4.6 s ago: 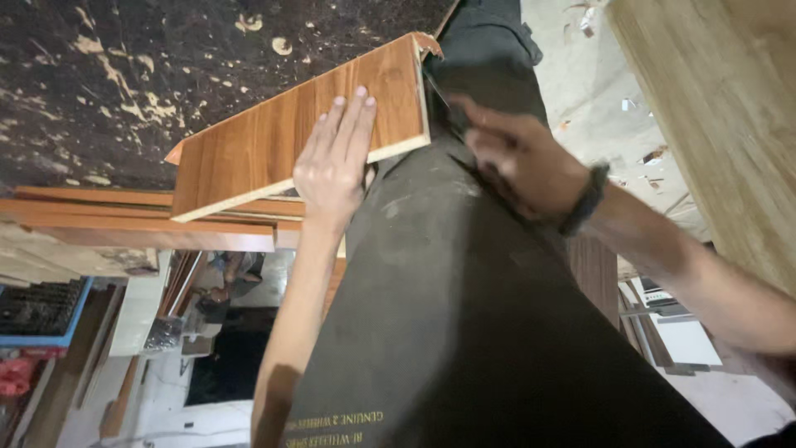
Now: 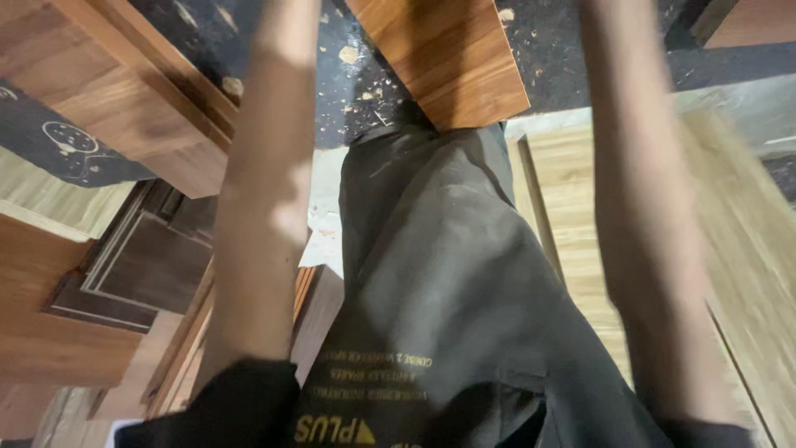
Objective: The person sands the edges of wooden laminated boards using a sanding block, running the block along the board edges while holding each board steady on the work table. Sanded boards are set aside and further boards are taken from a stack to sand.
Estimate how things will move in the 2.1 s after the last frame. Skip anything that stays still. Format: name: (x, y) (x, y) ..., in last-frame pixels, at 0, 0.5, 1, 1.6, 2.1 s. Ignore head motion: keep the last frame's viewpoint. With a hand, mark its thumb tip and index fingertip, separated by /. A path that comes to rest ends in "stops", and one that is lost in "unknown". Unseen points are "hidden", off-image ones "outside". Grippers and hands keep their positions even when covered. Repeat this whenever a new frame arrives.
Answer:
wood-grain laminated board: hidden (460, 38) outside outside outside
black-handled scraper blade: hidden (549, 184) (507, 187) (482, 208) (500, 185)

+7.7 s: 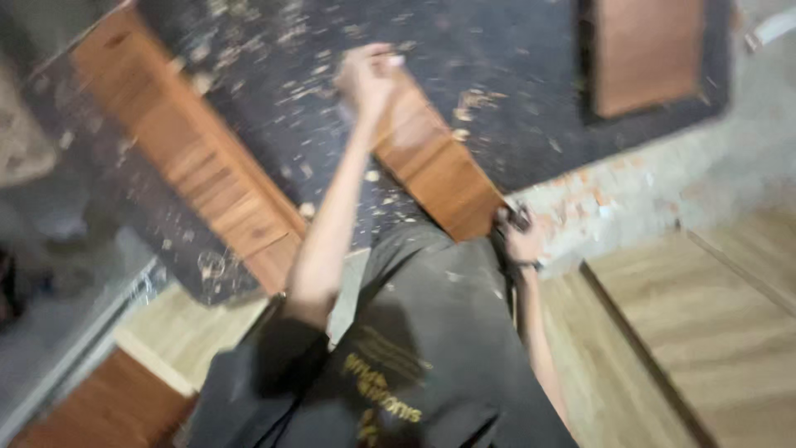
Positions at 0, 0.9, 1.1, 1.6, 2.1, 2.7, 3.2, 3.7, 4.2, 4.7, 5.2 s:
wood-grain laminated board: (425, 156) (642, 35) (619, 30) outside outside outside hidden hidden hidden hidden hidden
wood-grain laminated board: (180, 162) (180, 162) (180, 162) (180, 162) (190, 149) (408, 168) (455, 193) (453, 171) (471, 176) (445, 174) (445, 175)
black-handled scraper blade: (514, 219) (661, 149) (647, 136) (589, 236) (556, 227) (567, 217) (556, 241) (522, 251) (526, 296) (529, 278) (499, 279)
right hand: (505, 208)/(523, 200) (676, 102)/(706, 118) (641, 98)/(667, 119) (631, 190)/(609, 192) (590, 193)/(563, 209) (585, 190)/(578, 180) (550, 215)/(562, 206) (522, 219)/(517, 228) (543, 286)/(523, 272) (539, 280)/(518, 257) (507, 297)/(495, 308)

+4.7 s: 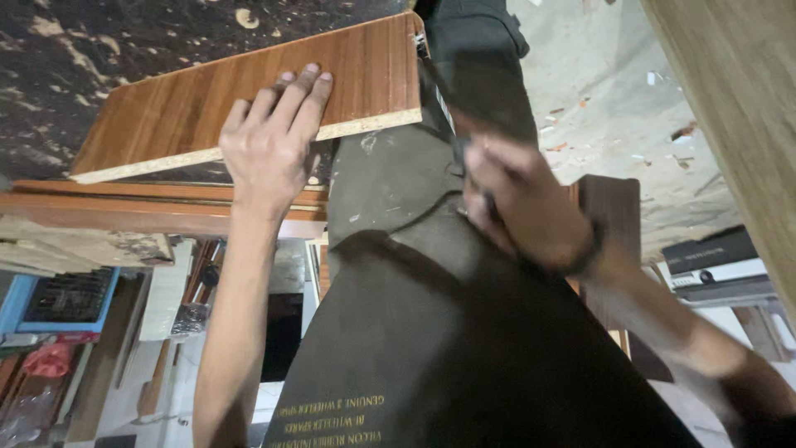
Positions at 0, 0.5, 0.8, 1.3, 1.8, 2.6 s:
wood-grain laminated board: (249, 102) (253, 99) (257, 100) (251, 105) (251, 109) (238, 114)
black-handled scraper blade: (460, 143) (448, 137) (439, 147) (442, 124) (432, 107) (441, 97)
left hand: (311, 123)/(323, 76) (313, 118)/(318, 74) (304, 117)/(311, 72) (310, 112)/(314, 72) (306, 111)/(315, 76) (306, 98)/(309, 58)
right hand: (464, 149)/(439, 108) (465, 162)/(462, 179) (444, 151)/(445, 176) (441, 127)/(417, 90) (429, 111)/(405, 81) (417, 54)/(403, 59)

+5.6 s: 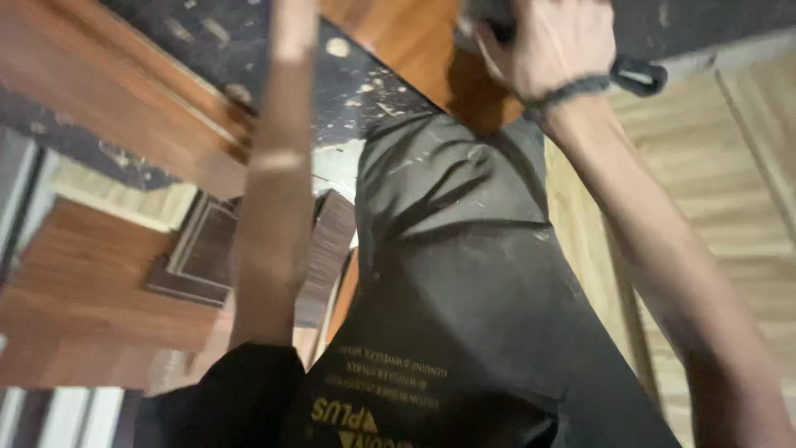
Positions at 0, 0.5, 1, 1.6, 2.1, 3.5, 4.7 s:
wood-grain laminated board: hidden hidden outside outside (612, 340) (398, 0) (382, 8)
black-handled scraper blade: hidden hidden (599, 49) (567, 46) (578, 129) (498, 177) (496, 174)

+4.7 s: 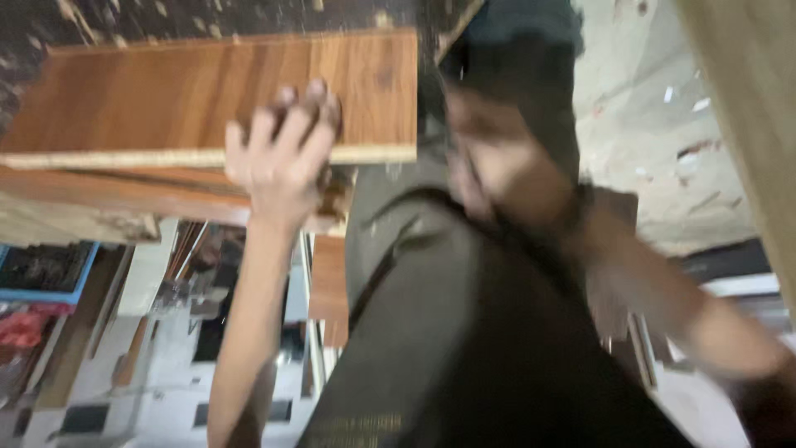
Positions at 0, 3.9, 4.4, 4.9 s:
wood-grain laminated board: (218, 100) hidden (272, 34) (249, 46)
black-handled scraper blade: (454, 131) outside outside hidden
right hand: (452, 130)/(442, 153) (290, 36)/outside outside unknown

